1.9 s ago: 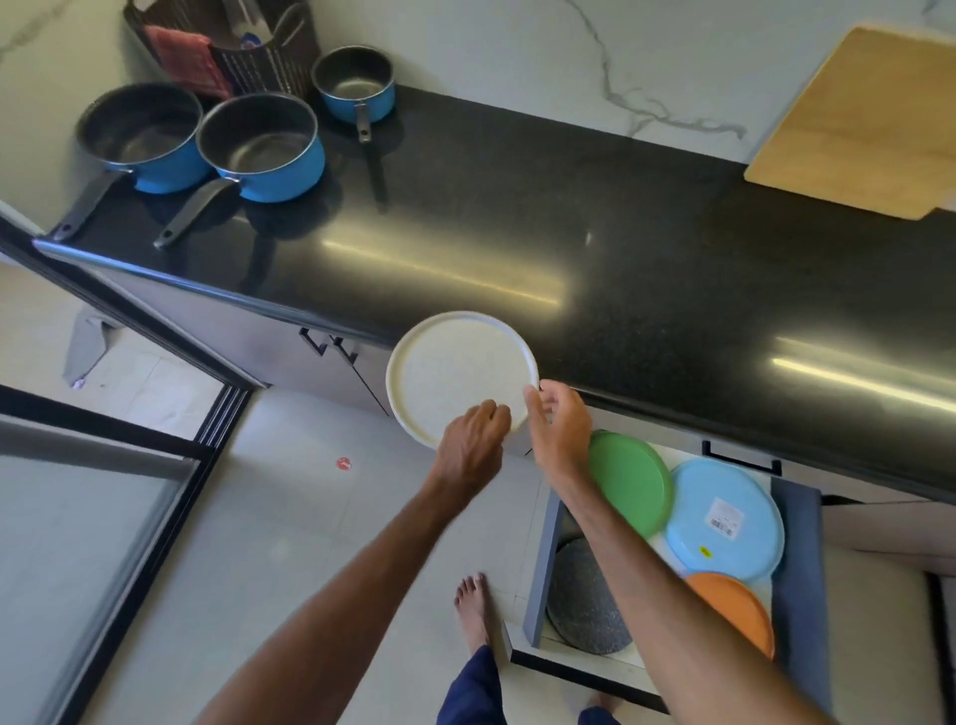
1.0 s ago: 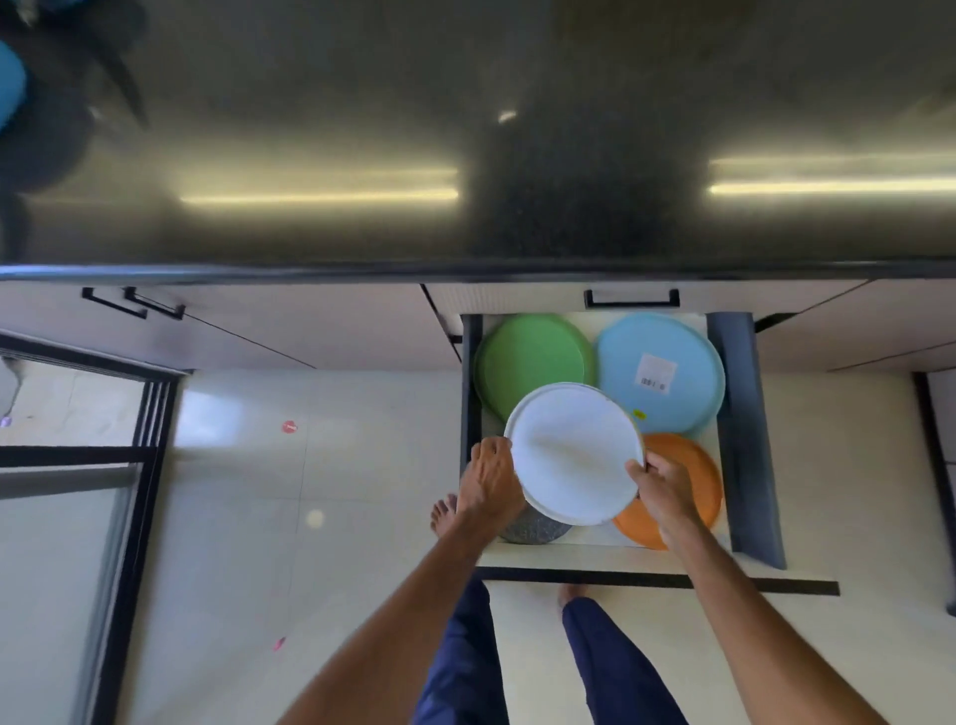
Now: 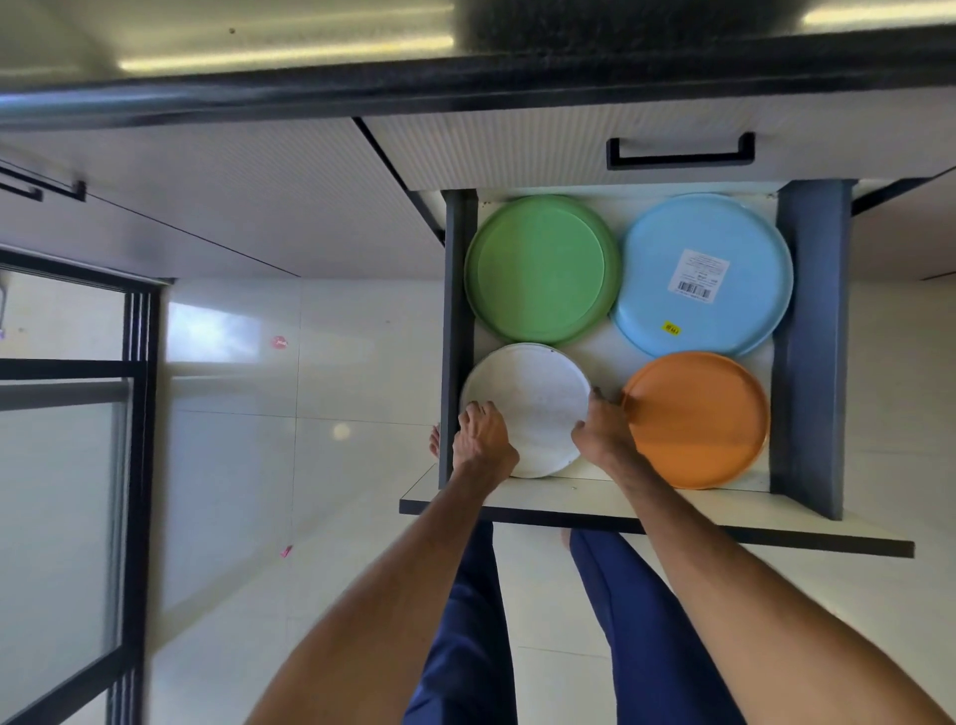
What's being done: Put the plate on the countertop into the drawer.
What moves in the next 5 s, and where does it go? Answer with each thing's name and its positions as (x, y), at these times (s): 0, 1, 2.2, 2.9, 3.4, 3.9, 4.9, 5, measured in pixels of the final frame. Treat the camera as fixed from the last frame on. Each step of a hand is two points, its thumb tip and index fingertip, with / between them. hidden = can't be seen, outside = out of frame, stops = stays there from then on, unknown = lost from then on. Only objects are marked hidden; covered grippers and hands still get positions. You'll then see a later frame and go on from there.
white plate: (526, 410) (540, 423) (540, 423) (540, 423) hidden hidden hidden hidden
shallow grey drawer with black handle: (627, 381) (627, 381) (623, 338) (628, 267) (626, 214) (625, 205) (638, 212) (638, 212)
left hand: (492, 449)/(486, 414) (575, 500)/(569, 463) (576, 502)/(571, 491) (580, 338)/(571, 336) (588, 245)/(586, 254) (589, 224)/(584, 229) (583, 220)/(587, 233) (581, 230)/(588, 255)
right hand: (586, 428)/(596, 395) (665, 493)/(657, 473) (652, 511)/(655, 498) (661, 346)/(654, 352) (662, 250)/(656, 259) (664, 227)/(657, 237) (669, 223)/(661, 237) (679, 225)/(659, 247)

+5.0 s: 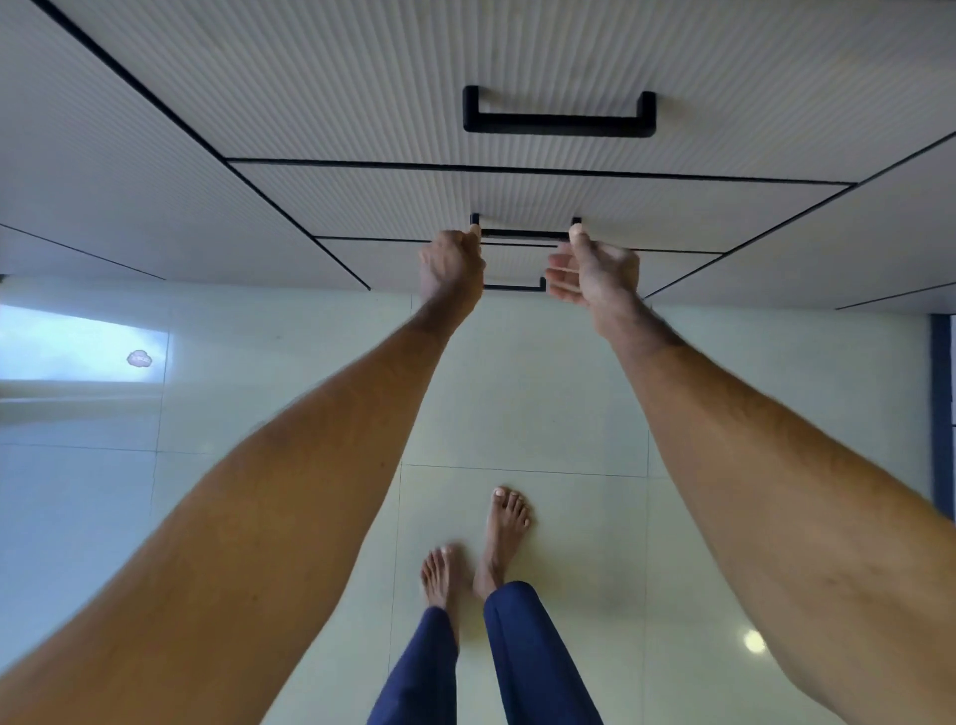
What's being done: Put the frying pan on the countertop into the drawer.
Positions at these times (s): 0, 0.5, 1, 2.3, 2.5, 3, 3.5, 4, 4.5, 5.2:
deep grey drawer with black handle: (512, 271) (512, 265) (511, 269) (508, 390) (504, 375) stops
left hand: (471, 230)/(481, 262) (487, 317)/(496, 283) (481, 422)/(478, 405) unknown
right hand: (585, 231)/(565, 257) (520, 313)/(526, 284) (526, 316)/(523, 308) (520, 544)/(509, 521) (527, 571)/(519, 553) outside unknown

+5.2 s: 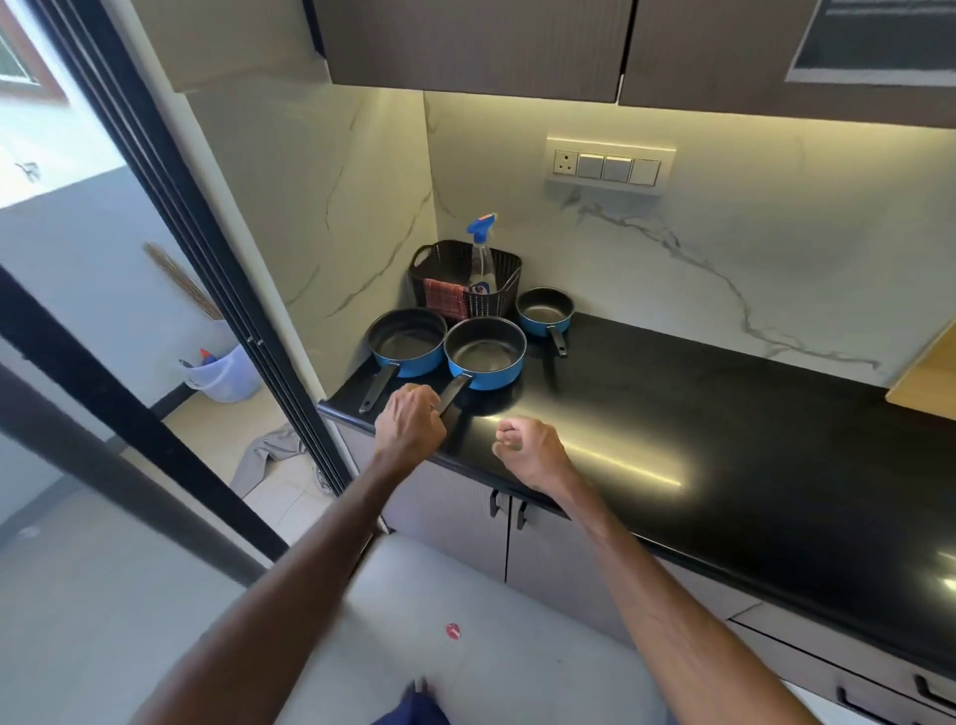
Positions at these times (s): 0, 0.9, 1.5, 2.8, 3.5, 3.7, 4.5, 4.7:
medium blue saucepan: (408, 342) (408, 343) (459, 388) outside outside outside outside outside
large blue saucepan: (485, 353) (483, 349) (542, 396) outside outside outside outside outside
left hand: (427, 413)/(432, 403) (399, 378)/(383, 379) (432, 449)/(408, 441) outside outside outside outside outside
right hand: (496, 447)/(500, 428) (455, 380)/(447, 395) (529, 453)/(520, 485) outside outside outside outside outside

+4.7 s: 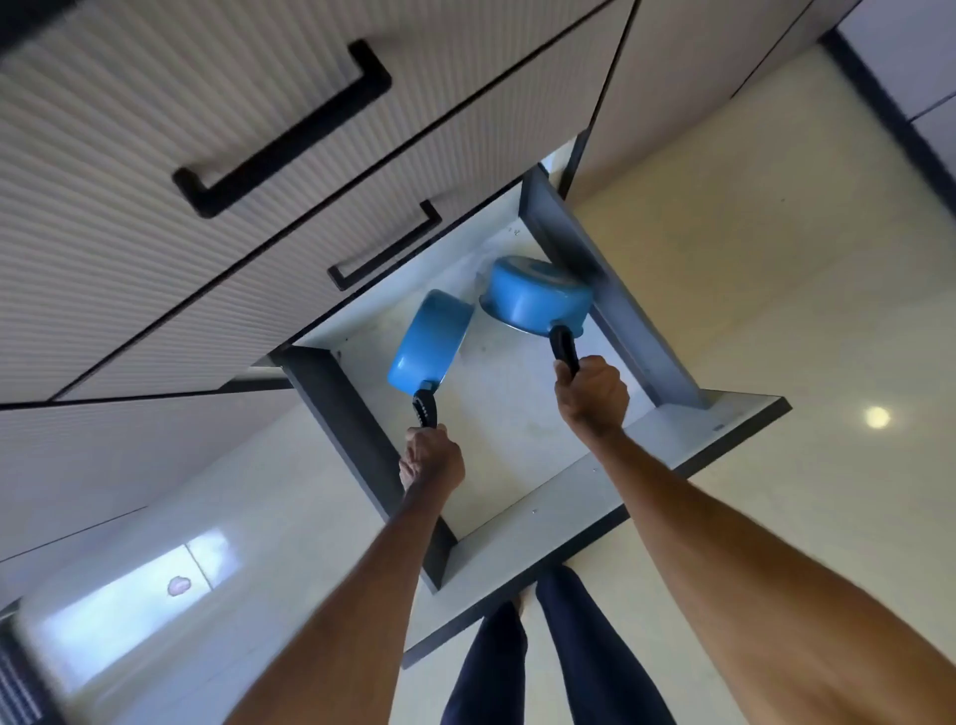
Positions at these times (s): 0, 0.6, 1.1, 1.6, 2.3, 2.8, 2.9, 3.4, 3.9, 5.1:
large blue saucepan: (536, 296) (520, 289) (515, 298) (499, 320) stops
left hand: (438, 427)/(423, 441) (438, 428)/(416, 428) (435, 425)/(419, 425) (430, 433)/(413, 419) unknown
right hand: (564, 353)/(584, 367) (522, 381)/(543, 377) (497, 393)/(517, 388) (492, 405)/(510, 400) unknown

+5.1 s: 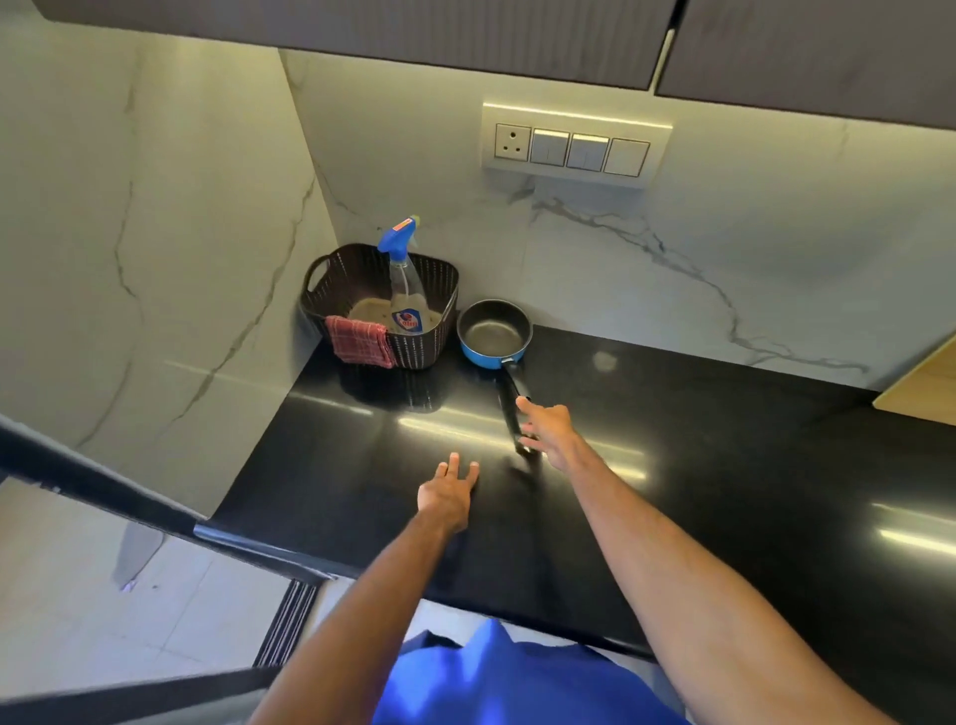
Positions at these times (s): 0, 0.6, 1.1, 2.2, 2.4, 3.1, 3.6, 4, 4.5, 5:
small blue saucepan: (494, 333) (500, 367) (532, 444) outside outside outside outside outside outside outside
left hand: (452, 518)/(471, 461) (452, 486)/(465, 468) (503, 503)/(481, 513) outside outside outside outside outside outside outside
right hand: (518, 402)/(527, 414) (521, 449)/(513, 448) (549, 562)/(539, 556) outside outside outside outside outside outside outside

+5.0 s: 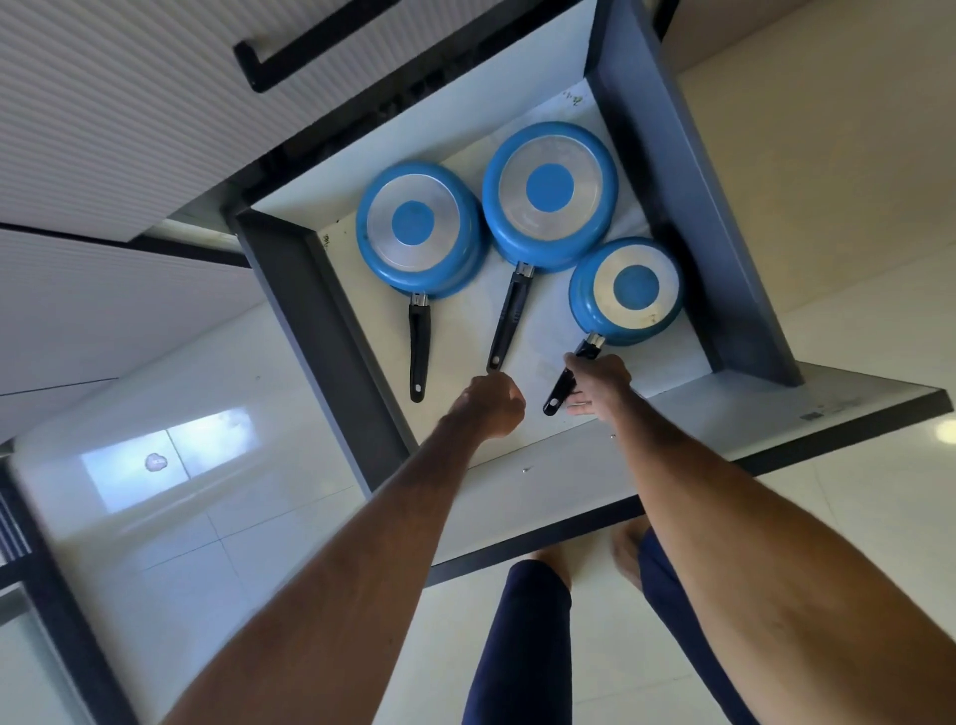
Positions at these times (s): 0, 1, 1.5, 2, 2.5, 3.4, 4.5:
deep grey drawer with black handle: (515, 299) (515, 299) (511, 309) (481, 265) (461, 209) (449, 138) (256, 45)
small blue saucepan: (627, 290) (632, 315) (632, 315) (632, 315) (632, 315) hidden hidden
left hand: (510, 400)/(515, 405) (520, 512)/(523, 518) (523, 553)/(529, 547) (471, 474)/(484, 452) (481, 382)/(481, 325) (513, 464)/(512, 454) (325, 221)/(312, 145)
right hand: (566, 363)/(574, 378) (596, 477)/(581, 481) (657, 508)/(649, 492) (624, 395)/(603, 389) (529, 357)/(510, 297) (495, 267)/(462, 185) (339, 214)/(299, 39)

